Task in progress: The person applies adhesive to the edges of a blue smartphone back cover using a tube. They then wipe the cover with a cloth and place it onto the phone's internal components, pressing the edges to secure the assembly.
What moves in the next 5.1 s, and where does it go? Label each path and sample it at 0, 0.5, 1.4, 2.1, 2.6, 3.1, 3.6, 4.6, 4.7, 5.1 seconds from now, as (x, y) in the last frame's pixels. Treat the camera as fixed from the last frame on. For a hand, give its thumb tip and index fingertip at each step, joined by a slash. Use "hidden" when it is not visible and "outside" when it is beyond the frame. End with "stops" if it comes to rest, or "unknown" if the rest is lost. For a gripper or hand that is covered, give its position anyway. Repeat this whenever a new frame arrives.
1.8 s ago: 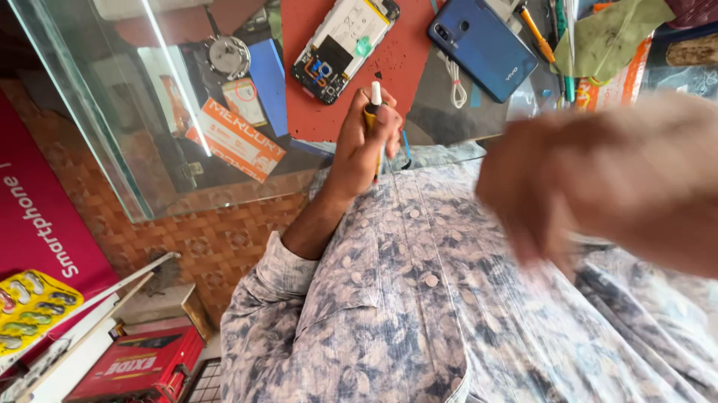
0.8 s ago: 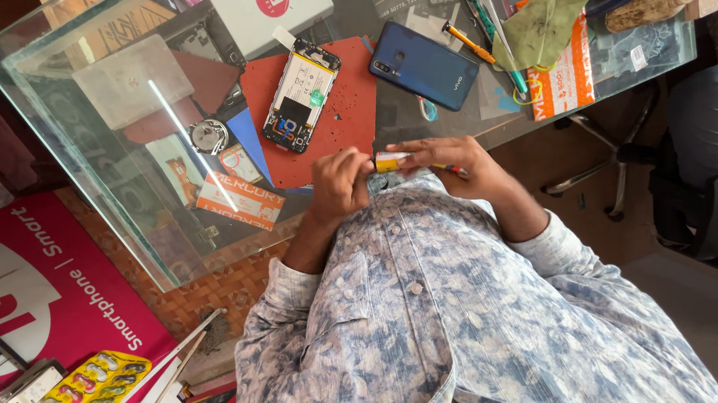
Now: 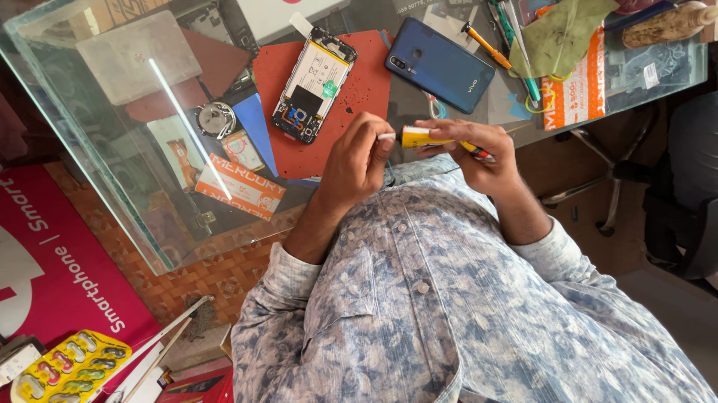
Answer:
yellow adhesive tube: (435, 139) (453, 123) (489, 51) (481, 45) (419, 74) (423, 68) (425, 69) (424, 73) stops
small white tube cap: (386, 137) (392, 116) (406, 115) (405, 118) hidden hidden hidden hidden hidden hidden
blue phone back cover: (440, 65) (440, 65) (444, 62) (439, 67) (389, 102) (389, 99) (389, 98) (389, 102) (388, 102) (385, 106)
left hand: (388, 138)/(382, 144) (388, 120)/(381, 129) (415, 122)/(402, 100) (406, 95)/(395, 67) (360, 118)/(356, 95) (293, 137)/(288, 116) (299, 138)/(300, 143) (311, 145)/(302, 138) (312, 145)/(300, 138) (313, 141)/(307, 136)
right hand: (441, 146)/(430, 137) (457, 122)/(448, 115) (453, 93)/(472, 76) (429, 96)/(468, 61) (397, 134)/(419, 97) (400, 126)/(427, 98) (402, 125)/(428, 98) (407, 129)/(428, 102) (406, 130)/(428, 102) (401, 134)/(425, 105)

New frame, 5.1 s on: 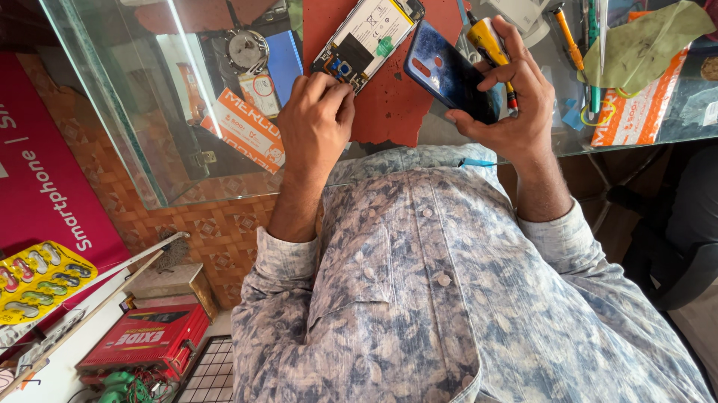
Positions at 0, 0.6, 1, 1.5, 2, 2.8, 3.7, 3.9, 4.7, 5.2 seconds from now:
yellow adhesive tube: (491, 50) (457, 74) (465, 91) (464, 136) (434, 155) (437, 153) (518, 144) (500, 96) (474, 97) (494, 126)
blue phone back cover: (451, 74) (414, 96) (397, 97) (394, 95) (397, 98) (401, 97) (389, 98) (397, 99) (406, 112) (412, 113)
left hand: (351, 95)/(346, 88) (418, 119)/(364, 40) (394, 103)/(352, 34) (405, 118)/(340, 53) (425, 140)/(351, 69) (429, 138)/(349, 62) (405, 131)/(315, 72) (412, 135)/(327, 77) (386, 145)/(357, 86) (390, 150)/(364, 88)
right hand: (449, 109)/(486, 84) (426, 147)/(458, 102) (445, 145)/(475, 128) (467, 138)/(479, 136) (473, 158)/(450, 148) (477, 155)/(458, 146) (508, 144)/(500, 147) (463, 133)/(481, 133) (453, 121)/(455, 124) (457, 154)/(478, 153)

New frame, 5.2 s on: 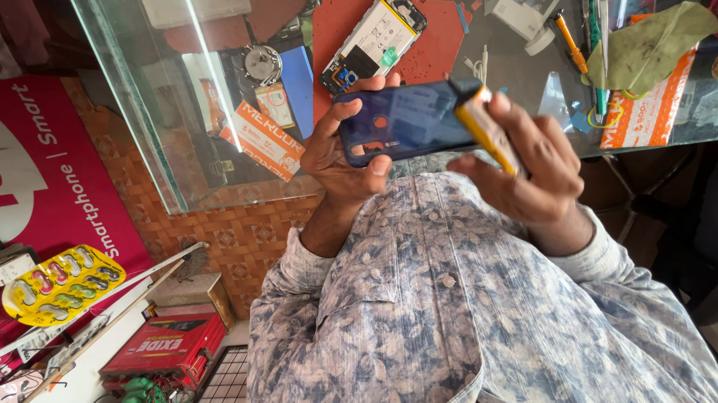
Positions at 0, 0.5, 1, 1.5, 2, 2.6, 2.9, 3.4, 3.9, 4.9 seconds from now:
yellow adhesive tube: (489, 131) (500, 111) (488, 169) (456, 189) (461, 186) (474, 180) (481, 175) (495, 170) (488, 167) (514, 152)
blue phone back cover: (408, 121) (416, 124) (413, 117) (411, 117) (411, 116) (410, 116) (407, 117) (400, 116) (404, 116) (391, 119)
left hand: (387, 156)/(361, 99) (390, 167)/(370, 100) (387, 166)/(358, 109) (393, 170)/(357, 118) (398, 176)/(361, 124) (388, 174)/(353, 123) (387, 176)/(349, 123) (380, 181)/(340, 126) (385, 182)/(346, 128) (368, 185)/(320, 126)
right hand: (454, 159)/(474, 157) (457, 145)/(475, 129) (484, 180)/(488, 182) (481, 191)/(471, 188) (482, 191)/(478, 184) (499, 183)/(495, 178) (511, 174)/(500, 172) (527, 170)/(516, 166) (516, 171)/(510, 164) (548, 155)/(539, 148)

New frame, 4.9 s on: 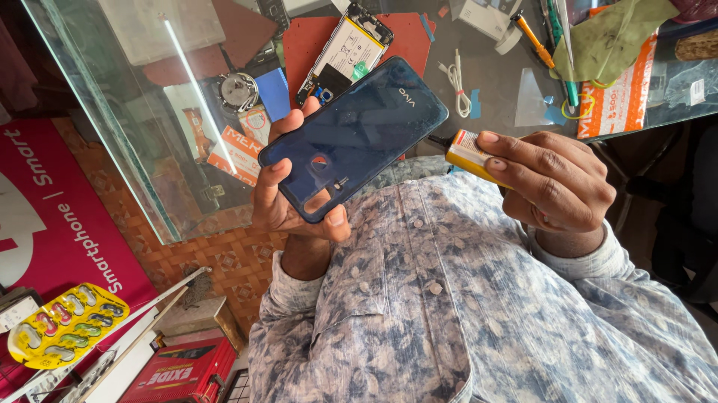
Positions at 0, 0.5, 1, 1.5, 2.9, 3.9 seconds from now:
yellow adhesive tube: (477, 157) (490, 148) (486, 149) (482, 174) (474, 154) (546, 153)
blue phone back cover: (353, 138) (347, 138) (340, 136) (336, 139) (334, 151) (334, 177)
left hand: (340, 202)/(284, 153) (328, 202)/(275, 150) (293, 193)/(251, 130) (268, 180)/(249, 110) (260, 198)/(244, 122) (255, 170)/(272, 98)
right hand: (510, 156)/(498, 151) (518, 141)/(510, 141) (528, 144)/(509, 140) (519, 170)/(505, 167) (512, 153)/(495, 149) (550, 152)/(572, 120)

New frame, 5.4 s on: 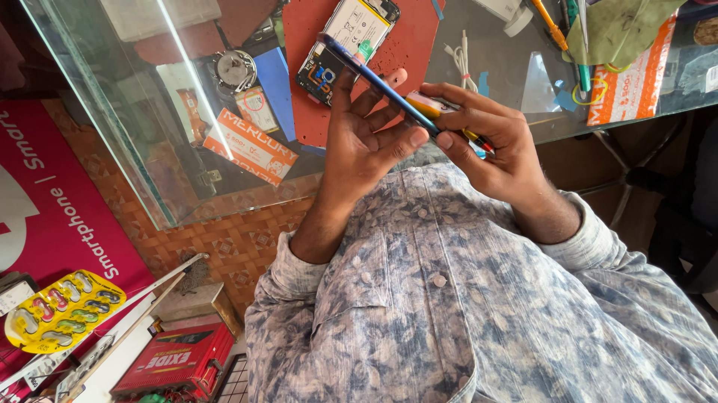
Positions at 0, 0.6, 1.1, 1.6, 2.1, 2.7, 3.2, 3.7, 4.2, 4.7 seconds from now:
yellow adhesive tube: (440, 115) (456, 130) (441, 116) (440, 114) (431, 120) (435, 114) (433, 112) (435, 112) (441, 110) (446, 108)
blue phone back cover: (379, 85) (324, 75) (324, 71) (325, 73) (337, 56) (352, 57) (355, 62) (360, 65) (364, 65) (368, 64)
left hand: (416, 130)/(360, 58) (356, 84)/(331, 56) (362, 81)/(321, 51) (373, 87)/(312, 53) (387, 89)/(294, 42) (413, 109)/(307, 47) (413, 106)/(311, 52) (416, 114)/(316, 53) stops
right hand: (439, 138)/(430, 125) (481, 134)/(467, 123) (483, 129)/(462, 114) (482, 127)/(459, 111) (464, 123)/(446, 120) (478, 120)/(457, 110) (476, 119)/(452, 109) (479, 118)/(457, 106) (486, 113)/(464, 103) (489, 123)/(471, 101)

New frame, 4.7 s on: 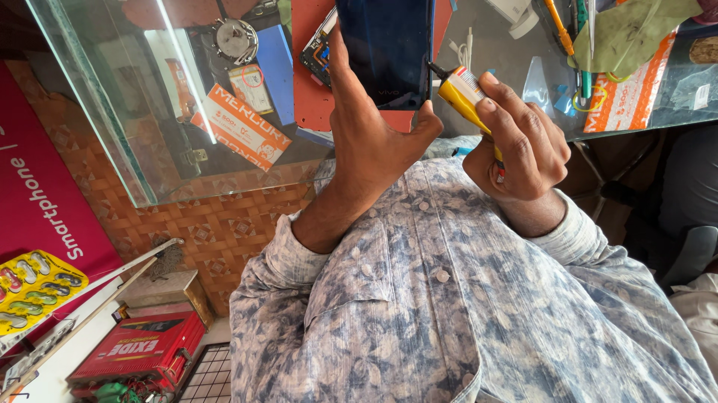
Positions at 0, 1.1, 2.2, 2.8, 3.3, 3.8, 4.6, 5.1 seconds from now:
yellow adhesive tube: (467, 100) (515, 98) (528, 29) stops
small white tube cap: hidden (439, 83) (439, 83) (439, 83) (439, 83) (439, 83) (430, 78) (424, 75)
blue phone back cover: (386, 47) (395, 50) (420, 57) (440, 63) (432, 61) (377, 58) (372, 96) (308, 108)
left hand: (427, 106)/(337, 32) (428, 119)/(353, 37) (445, 135)/(381, 45) (415, 131)/(381, 54) (417, 126)/(399, 64) (358, 84)/(366, 69) (361, 109)/(345, 83) (292, 109)/(294, 90)
right hand: (503, 120)/(492, 95) (545, 113)/(536, 106) (455, 138)/(475, 83) (477, 119)/(481, 85) (482, 116)/(479, 85) (519, 76)/(509, 63) (481, 75)/(470, 62) (435, 82)/(430, 73)

